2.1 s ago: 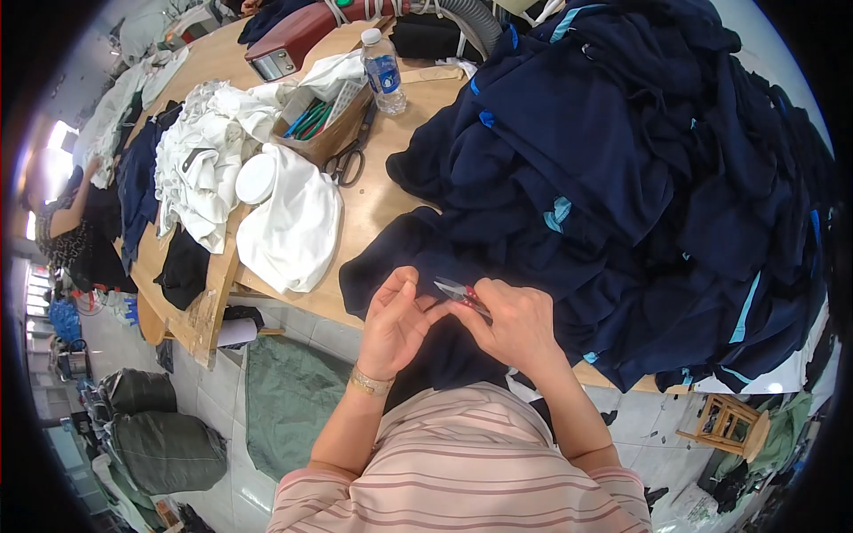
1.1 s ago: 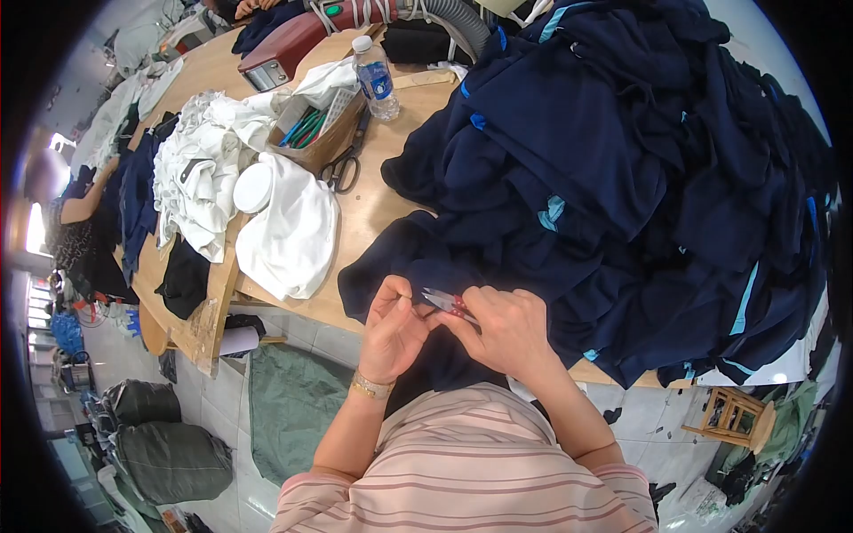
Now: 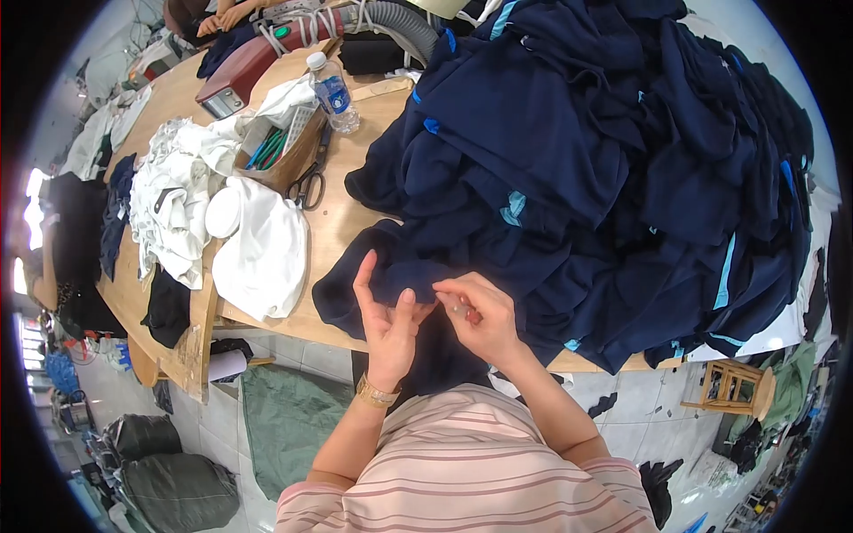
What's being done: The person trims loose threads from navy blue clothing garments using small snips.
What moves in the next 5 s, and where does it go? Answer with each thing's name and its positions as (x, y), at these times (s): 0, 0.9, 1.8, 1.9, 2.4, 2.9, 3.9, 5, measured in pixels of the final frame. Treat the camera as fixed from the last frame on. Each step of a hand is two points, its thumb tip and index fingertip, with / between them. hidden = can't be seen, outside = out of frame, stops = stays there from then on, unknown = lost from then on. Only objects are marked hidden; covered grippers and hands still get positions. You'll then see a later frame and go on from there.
red-handled thread snips: (461, 308) (479, 276) (441, 309) (444, 297) (432, 306) (455, 294) (463, 280) (443, 293)
left hand: (412, 294)/(376, 253) (409, 288)/(370, 250) (413, 291)/(380, 264) (412, 291)/(380, 266) (410, 289)/(377, 269) (405, 288)/(373, 268) (406, 290)/(373, 271) (403, 287)/(382, 274)
right hand: (447, 295)/(442, 284) (446, 284)/(443, 276) (433, 287)/(426, 274) (433, 285)/(430, 269) (435, 294)/(426, 277) (440, 301)/(457, 299) (441, 283)/(445, 275) (433, 303)/(454, 299)

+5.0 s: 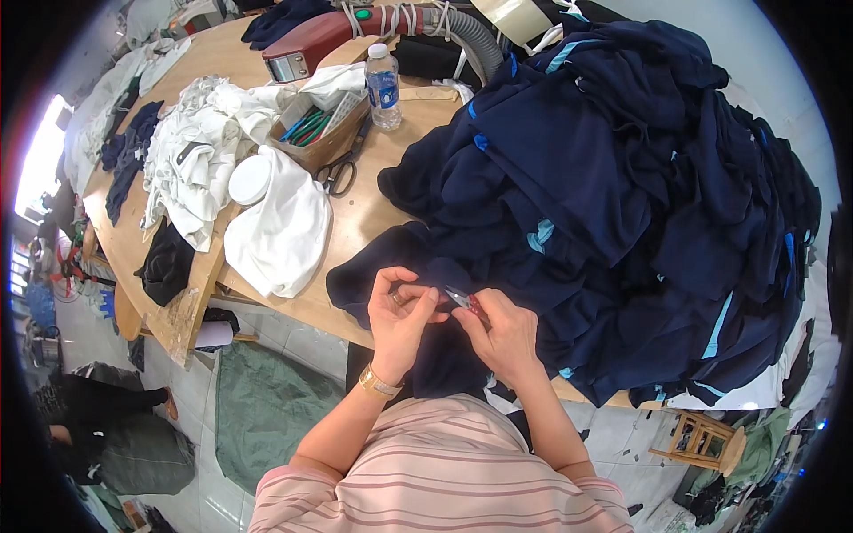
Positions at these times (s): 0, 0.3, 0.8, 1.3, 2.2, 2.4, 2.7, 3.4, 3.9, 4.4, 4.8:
red-handled thread snips: (468, 302) (466, 299) (467, 302) (486, 292) (467, 305) (464, 303) (467, 303) (467, 303) (486, 297) (485, 277) (495, 278)
left hand: (432, 290)/(413, 273) (434, 293)/(415, 276) (431, 294)/(412, 277) (432, 294)/(407, 275) (427, 290)/(403, 273) (429, 291)/(405, 274) (429, 291)/(405, 274) (428, 293)/(403, 276) (443, 308)/(410, 285) (442, 309)/(408, 280) (443, 298)/(408, 267)
right hand: (458, 310)/(477, 310) (453, 306)/(476, 302) (452, 299)/(455, 285) (465, 288)/(466, 282) (451, 311)/(475, 314) (447, 310)/(472, 315) (452, 310)/(476, 315) (450, 308)/(474, 313) (456, 290)/(464, 274) (463, 274)/(465, 277) (472, 278)/(471, 277)

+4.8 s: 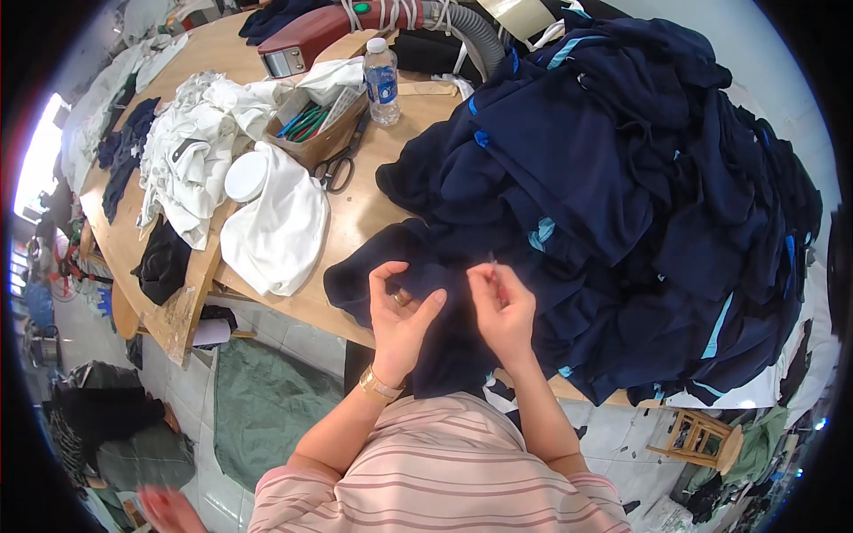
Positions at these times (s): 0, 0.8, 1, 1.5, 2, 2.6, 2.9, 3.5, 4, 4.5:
red-handled thread snips: (496, 277) (521, 267) (496, 277) (472, 297) (493, 289) (513, 290) (526, 292) (547, 301) (526, 289) (581, 290)
navy blue garment: (437, 277) (455, 281) (454, 280) (440, 286) (454, 284) (479, 364) (481, 364) (463, 282) (448, 285) (430, 285)
left hand: (443, 298)/(407, 266) (445, 286)/(429, 266) (436, 278)/(425, 263) (435, 281)/(417, 272) (446, 290)/(424, 275) (488, 313)/(464, 281) (461, 324)/(455, 316) (414, 271)/(457, 270) (398, 276)/(435, 273) (394, 271)/(410, 268)
right hand: (472, 277)/(471, 276) (493, 277)/(486, 282) (488, 281)/(490, 281) (456, 304)/(481, 302) (477, 298)/(494, 299) (491, 308)/(511, 301) (509, 307)/(530, 307) (522, 288)/(523, 281) (500, 276)/(502, 274) (567, 273)/(548, 290)

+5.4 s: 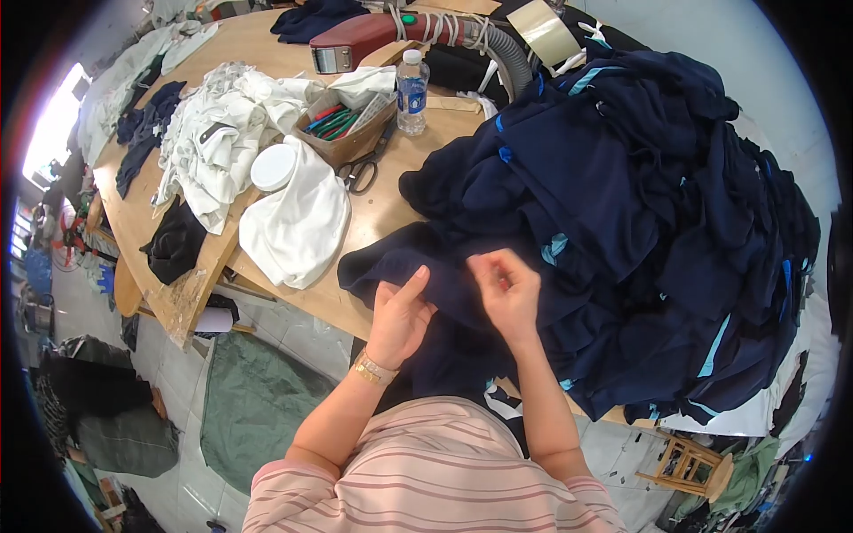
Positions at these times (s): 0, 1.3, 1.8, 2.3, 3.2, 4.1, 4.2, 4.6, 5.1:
red-handled thread snips: (498, 273) (483, 282) (467, 295) (472, 292) (506, 279) (547, 232) (531, 230) (484, 247) (476, 257)
navy blue garment: (444, 285) (444, 284) (437, 287) (439, 286) (451, 282) (421, 238) (421, 235) (414, 231) (420, 234)
left hand: (422, 269)/(429, 265) (431, 269)/(434, 262) (428, 268)/(433, 271) (426, 266)/(433, 269) (416, 257)/(423, 264) (357, 213)/(383, 202) (355, 211)/(387, 199) (359, 223)/(377, 224) (370, 225)/(383, 230)
right hand: (471, 262)/(479, 260) (468, 289)/(489, 291) (451, 306)/(482, 302) (456, 301)/(487, 302) (481, 293)/(506, 290) (507, 237)/(522, 247) (482, 237)/(504, 246) (473, 241)/(481, 232) (462, 250)/(471, 239)

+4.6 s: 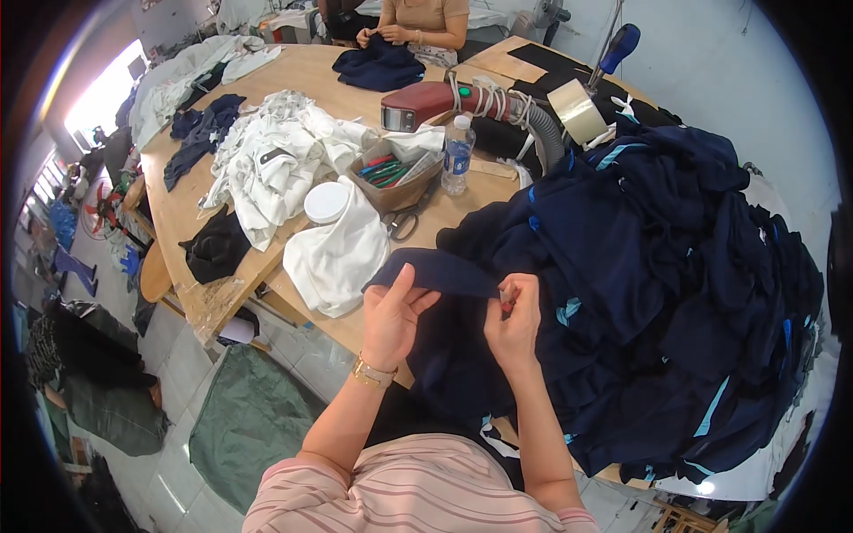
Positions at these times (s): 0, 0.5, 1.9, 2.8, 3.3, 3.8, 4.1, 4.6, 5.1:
red-handled thread snips: (507, 301) (499, 310) (476, 308) (478, 309) (495, 307) (464, 292) (470, 297) (489, 303) (491, 313)
navy blue garment: (450, 280) (455, 284) (448, 284) (448, 284) (442, 289) (395, 305) (396, 301) (405, 302) (409, 307)
left hand: (405, 266)/(421, 270) (414, 270)/(425, 275) (442, 292)/(442, 285) (445, 295)/(445, 289) (450, 307)/(447, 292) (436, 319)/(428, 314) (436, 320)/(427, 321) (449, 327)/(438, 326) (461, 333)/(450, 328)
right hand: (498, 295)/(506, 288) (487, 302)/(497, 293) (464, 319)/(487, 324) (467, 316)/(489, 323) (467, 306)/(473, 295) (445, 304)/(448, 307) (453, 303)/(457, 307) (470, 312)/(471, 306) (473, 320)/(473, 319)

